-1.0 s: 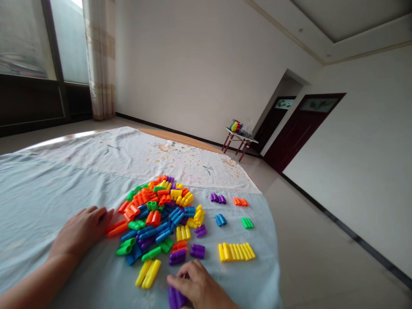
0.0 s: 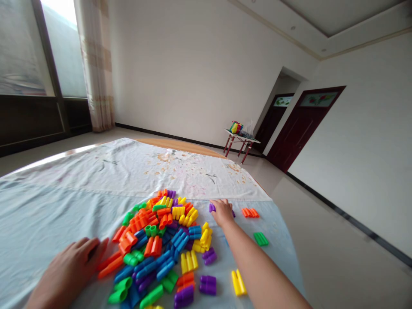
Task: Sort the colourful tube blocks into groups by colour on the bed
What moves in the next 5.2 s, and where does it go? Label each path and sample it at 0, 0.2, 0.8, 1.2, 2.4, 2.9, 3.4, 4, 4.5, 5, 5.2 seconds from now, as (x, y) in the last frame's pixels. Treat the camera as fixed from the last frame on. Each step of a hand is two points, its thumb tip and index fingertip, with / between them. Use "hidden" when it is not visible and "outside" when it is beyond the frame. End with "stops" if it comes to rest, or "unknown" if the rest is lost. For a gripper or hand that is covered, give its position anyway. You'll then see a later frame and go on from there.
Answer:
yellow tube block: (206, 238) (206, 238) (206, 238) (204, 237) outside outside (254, 276) (255, 277) stops
purple tube block: (208, 285) (208, 285) (208, 285) (208, 285) (208, 285) (208, 285) (208, 285) (208, 285) (212, 283) (216, 272) (225, 224)
right hand: (214, 212)/(209, 202) (216, 213)/(211, 204) (218, 210)/(210, 202) (197, 237)/(198, 221) outside/(213, 292) outside/(226, 292) (264, 291)/(244, 261) (239, 294)/(225, 264) (214, 299)/(206, 269) (220, 284)/(214, 259) (224, 233)/(225, 221)

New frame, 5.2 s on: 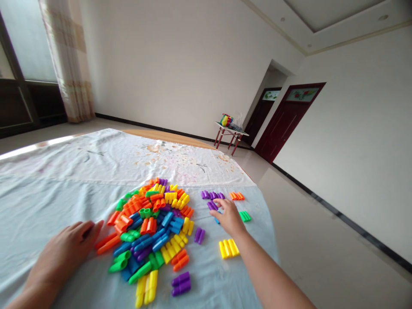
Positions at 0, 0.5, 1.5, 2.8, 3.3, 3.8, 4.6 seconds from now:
purple tube block: (213, 205) (214, 193) stops
blue tube block: (176, 225) (176, 225) (178, 227) (217, 221) (214, 218) stops
yellow tube block: (188, 227) (188, 227) (188, 227) (188, 227) (188, 227) (188, 227) (195, 260)
right hand: (213, 213)/(213, 203) (209, 196)/(212, 195) (179, 232)/(180, 218) (220, 225)/(219, 213) (227, 215)/(227, 209) (225, 217)/(225, 213) (194, 262)/(193, 252)

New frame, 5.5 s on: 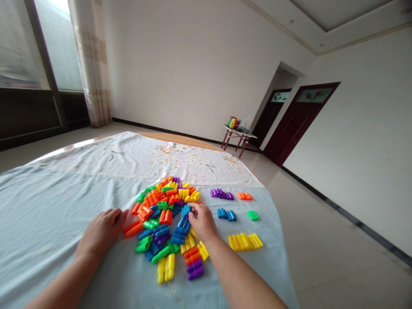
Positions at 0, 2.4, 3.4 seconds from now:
blue tube block: (185, 212) hidden (239, 215)
left hand: (128, 214)/(122, 225) (137, 268)/(144, 259) (189, 231)/(187, 226)
right hand: (192, 214)/(188, 205) (236, 223)/(225, 211) (217, 266)/(204, 256)

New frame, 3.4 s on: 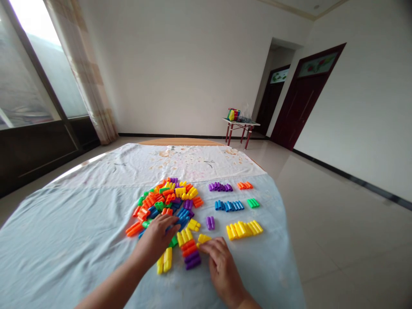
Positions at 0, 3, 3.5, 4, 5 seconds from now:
blue tube block: (173, 227) (235, 196) (238, 201) stops
right hand: (212, 255)/(197, 247) (239, 200)/(231, 187) (243, 206)/(232, 193) (223, 211)/(211, 201) (184, 245)/(175, 237)

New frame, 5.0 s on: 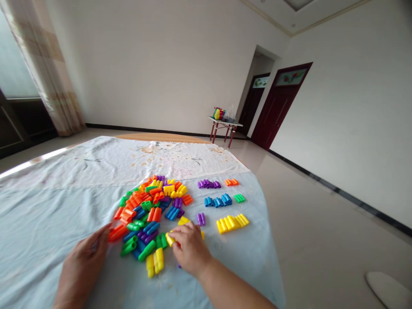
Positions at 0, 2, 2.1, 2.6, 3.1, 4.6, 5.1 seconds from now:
yellow tube block: (171, 239) (242, 219) stops
purple tube block: (185, 259) (185, 259) (185, 259) (184, 261) (184, 259) (215, 182) (212, 184)
right hand: (175, 244)/(166, 237) (249, 224)/(237, 209) (250, 224)/(237, 208) (189, 267)/(179, 249) (179, 274)/(177, 245) (217, 186)/(212, 176) (211, 185)/(204, 177)

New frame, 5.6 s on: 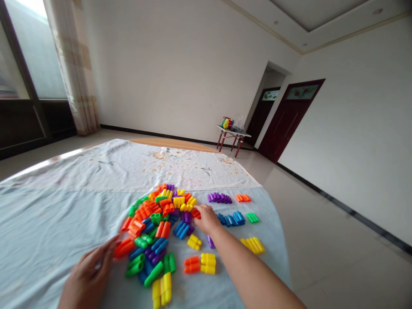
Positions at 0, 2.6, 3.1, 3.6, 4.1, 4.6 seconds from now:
orange tube block: (196, 214) (250, 198) (253, 199) stops
right hand: (196, 219)/(193, 207) (253, 201)/(250, 193) (233, 226)/(224, 218) (223, 262)/(211, 252) (219, 264)/(206, 253) (219, 264)/(205, 255)

